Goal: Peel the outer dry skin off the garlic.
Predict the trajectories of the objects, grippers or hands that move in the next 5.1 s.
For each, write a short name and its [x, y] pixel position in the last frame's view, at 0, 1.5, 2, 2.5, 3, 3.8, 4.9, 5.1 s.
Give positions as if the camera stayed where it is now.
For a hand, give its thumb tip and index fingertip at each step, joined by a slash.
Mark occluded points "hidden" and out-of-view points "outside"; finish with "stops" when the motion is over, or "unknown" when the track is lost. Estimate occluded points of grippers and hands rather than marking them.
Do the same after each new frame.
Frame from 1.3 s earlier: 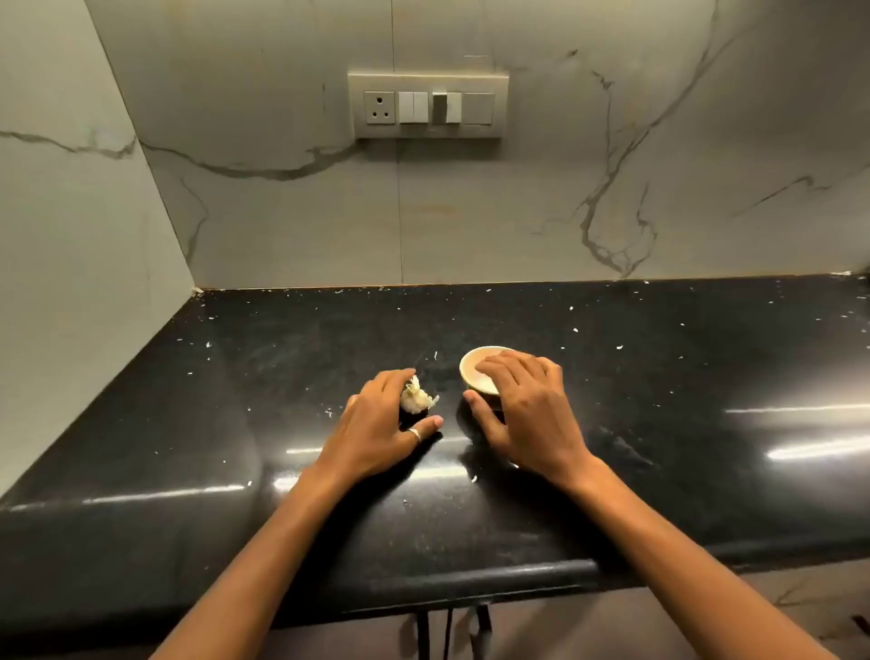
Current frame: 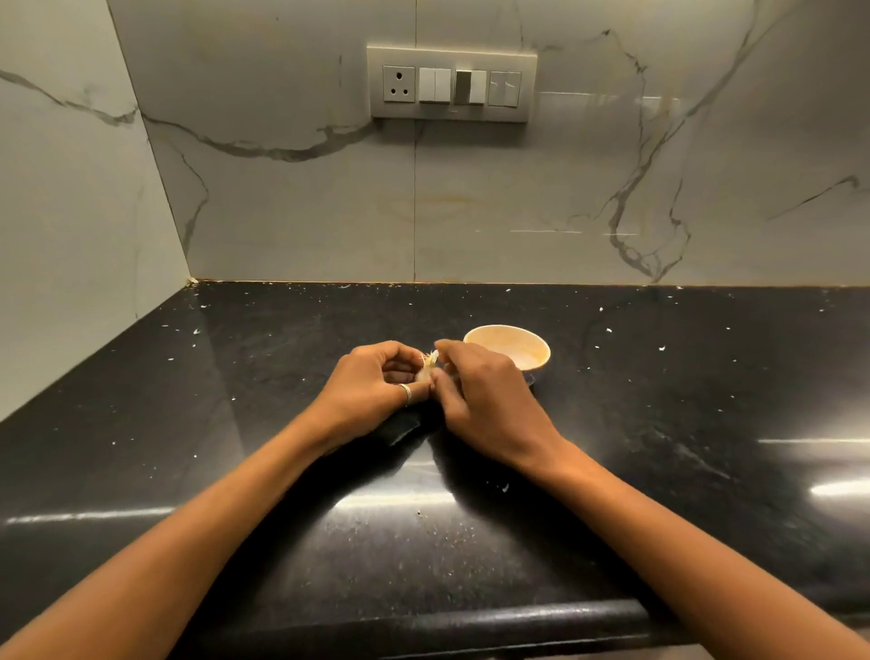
left hand: [431, 390]/[423, 368] [422, 382]/[432, 375] [431, 383]/[425, 383] [429, 373]/[434, 373] [438, 398]/[436, 374] [441, 404]/[433, 383] [425, 386]/[424, 360] [419, 375]/[417, 351]
right hand: [436, 371]/[435, 359] [426, 376]/[423, 378] [416, 399]/[428, 385] [429, 377]/[424, 387] [438, 372]/[427, 390] [436, 376]/[435, 387] [452, 373]/[445, 384] [444, 377]/[442, 392]

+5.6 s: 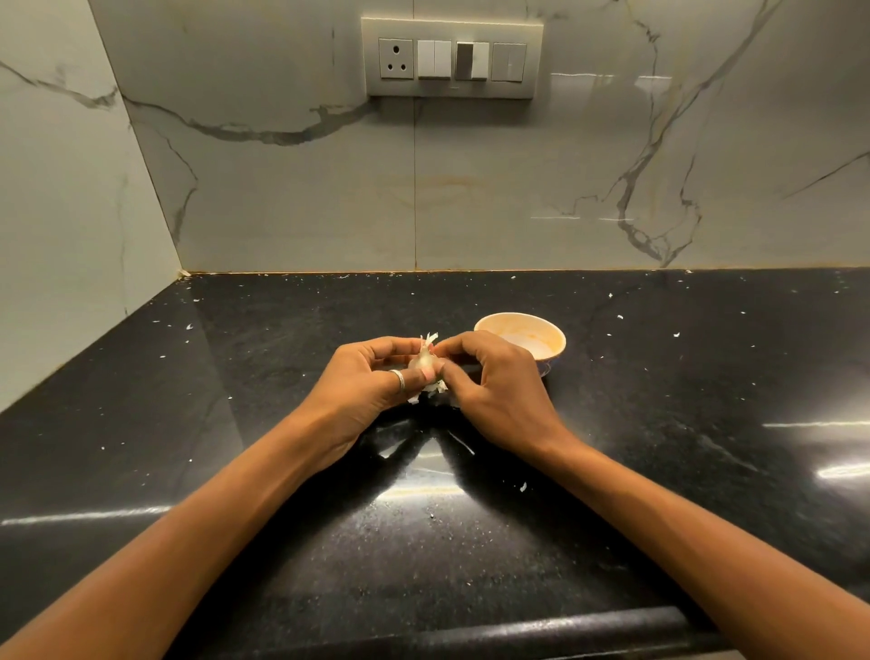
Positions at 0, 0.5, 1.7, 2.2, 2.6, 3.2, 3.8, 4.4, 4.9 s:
white garlic bulb: [426, 366] [415, 355] [429, 374] [436, 382] [439, 385] [437, 383] [439, 378] [441, 380] [441, 385]
left hand: [437, 376]/[438, 350] [418, 359]/[417, 338] [420, 376]/[442, 357] [421, 379]/[453, 361] [436, 393]/[446, 363] [429, 384]/[438, 358] [423, 372]/[433, 369] [423, 381]/[430, 372] [426, 387]/[428, 381]
right hand: [437, 361]/[433, 353] [453, 368]/[456, 384] [421, 380]/[426, 361] [426, 392]/[431, 370] [424, 392]/[434, 376] [425, 383]/[429, 378] [423, 388]/[430, 377] [426, 389]/[425, 373] [435, 386]/[424, 376]

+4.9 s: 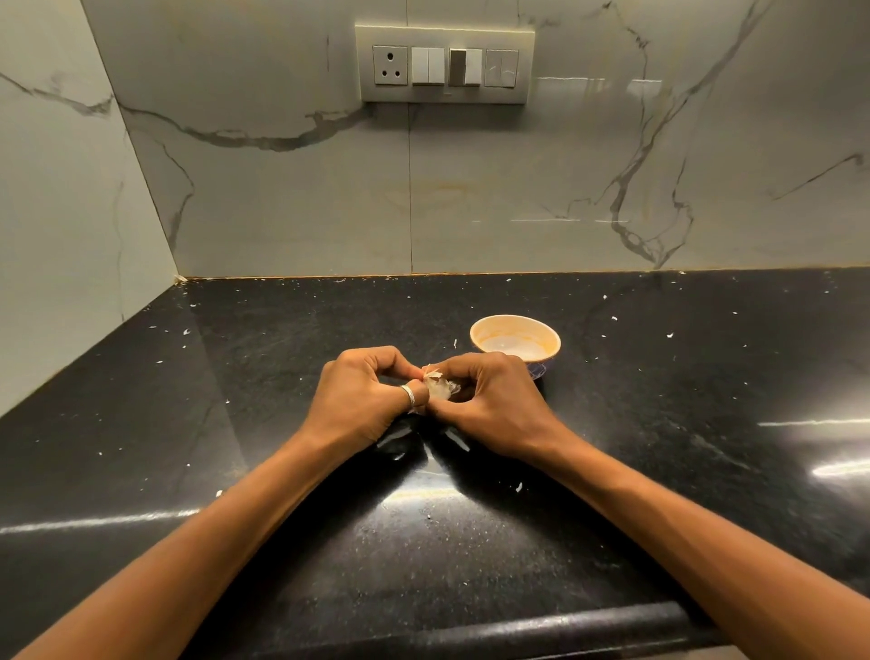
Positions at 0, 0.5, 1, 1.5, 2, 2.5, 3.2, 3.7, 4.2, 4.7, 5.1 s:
white garlic bulb: [438, 388] [439, 387] [438, 388] [437, 378] [420, 379] [417, 375] [421, 379] [424, 377] [427, 384] [427, 390] [426, 396]
left hand: [423, 390]/[425, 383] [427, 383]/[432, 380] [426, 385]/[426, 382] [442, 378]/[438, 362] [433, 383]/[430, 367] [425, 380]/[423, 341] [433, 388]/[442, 366] [436, 386]/[427, 363] [434, 397]/[439, 375] [425, 405]/[423, 359] [415, 412]/[421, 364]
right hand: [431, 388]/[420, 379] [432, 390]/[421, 381] [432, 393]/[421, 385] [435, 378]/[428, 377] [440, 385]/[435, 379] [427, 375]/[419, 363] [432, 366]/[423, 360] [437, 368]/[423, 360] [441, 373]/[426, 370] [446, 378]/[430, 376] [437, 383]/[432, 379]

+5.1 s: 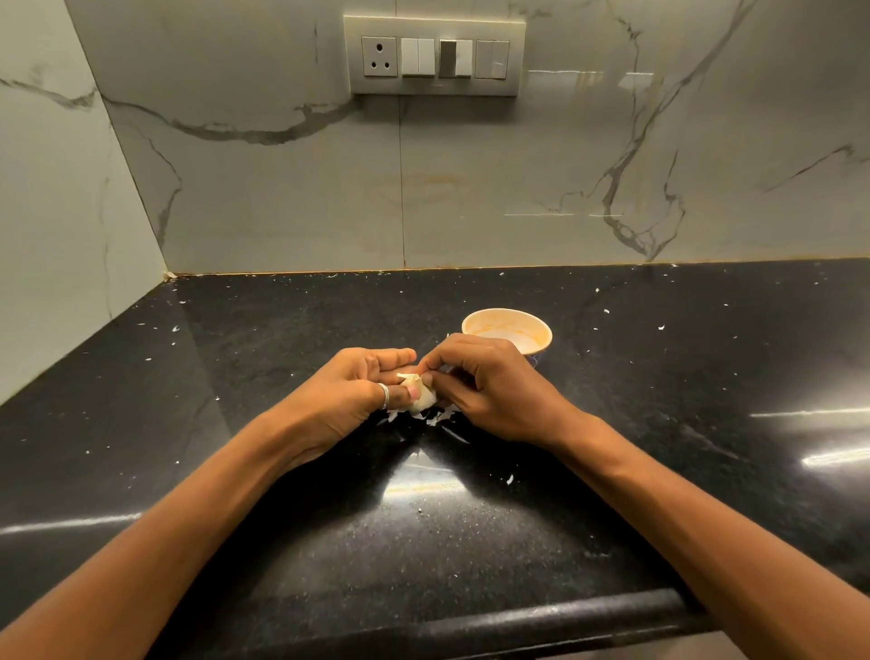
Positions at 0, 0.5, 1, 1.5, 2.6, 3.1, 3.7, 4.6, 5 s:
white garlic bulb: [417, 391] [419, 382] [408, 367] [409, 364] [414, 373] [417, 373] [417, 374] [418, 378] [412, 359]
left hand: [406, 406]/[413, 359] [427, 386]/[420, 355] [410, 369]/[413, 354] [415, 369]/[413, 345] [418, 375]/[419, 359] [418, 385]/[419, 363] [416, 383]/[419, 366] [419, 380]/[420, 361] [396, 363]/[405, 345]
right hand: [429, 377]/[423, 373] [431, 363]/[425, 369] [441, 360]/[437, 371] [425, 358]/[415, 345] [419, 366]/[412, 360] [413, 372]/[419, 373] [394, 373]/[415, 376] [422, 365]/[409, 370] [419, 371]/[416, 351]

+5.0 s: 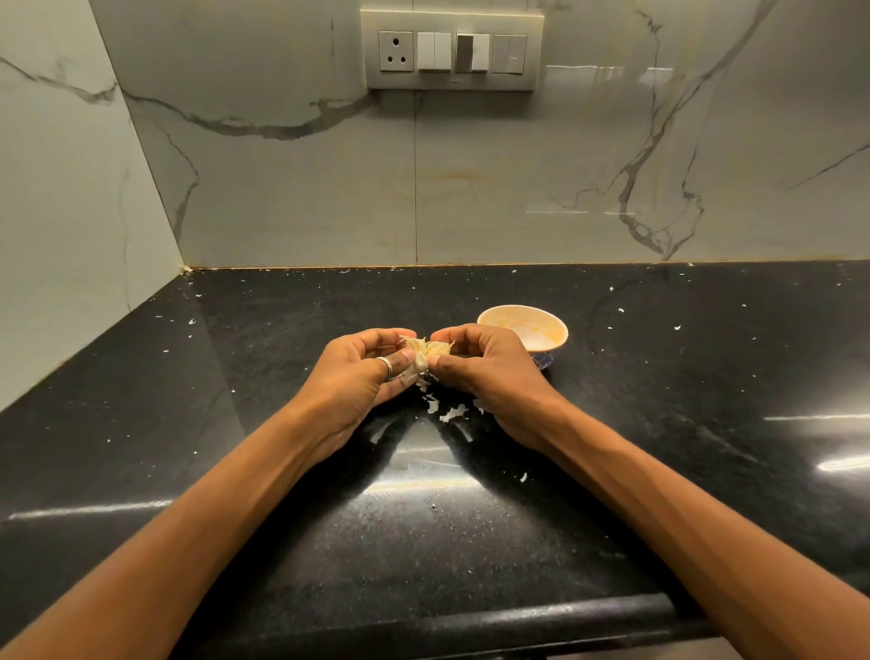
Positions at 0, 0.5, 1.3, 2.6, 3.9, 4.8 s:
left hand: [410, 359]/[419, 341] [421, 361]/[421, 347] [418, 364]/[428, 351] [425, 369]/[426, 348] [422, 355]/[421, 343] [422, 364]/[427, 347]
right hand: [433, 368]/[430, 347] [430, 360]/[423, 350] [431, 361]/[425, 361] [443, 352]/[429, 353] [422, 356]/[422, 333] [422, 360]/[421, 349]

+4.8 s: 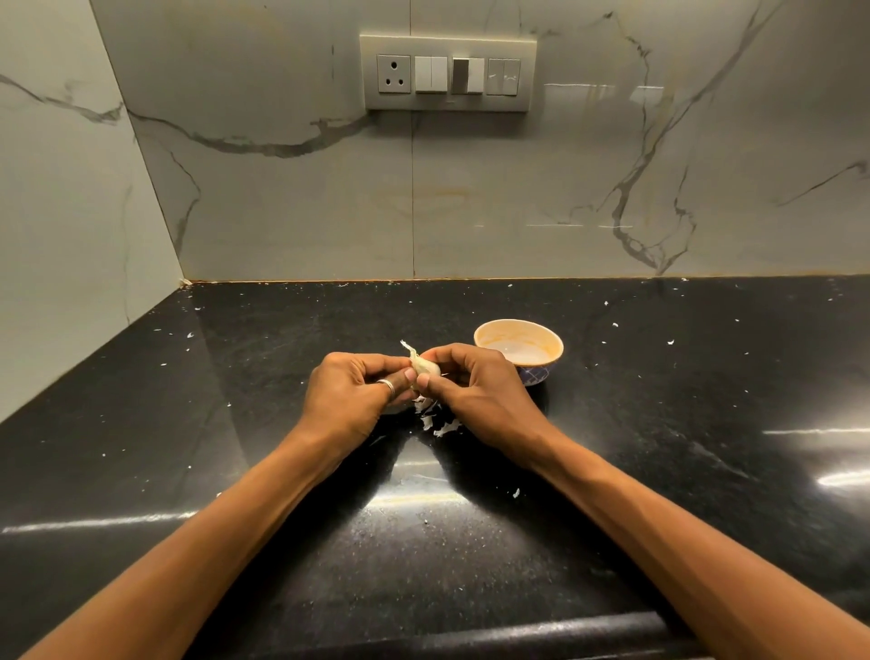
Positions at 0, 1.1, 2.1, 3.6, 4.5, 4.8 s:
left hand: [417, 378]/[422, 362] [429, 380]/[425, 370] [414, 373]/[410, 369] [419, 369]/[425, 372] [418, 370]/[416, 369] [409, 362]/[415, 361]
right hand: [417, 374]/[416, 364] [419, 370]/[414, 382] [416, 376]/[409, 368] [422, 367]/[422, 375] [413, 372]/[415, 364] [413, 365]/[418, 364]

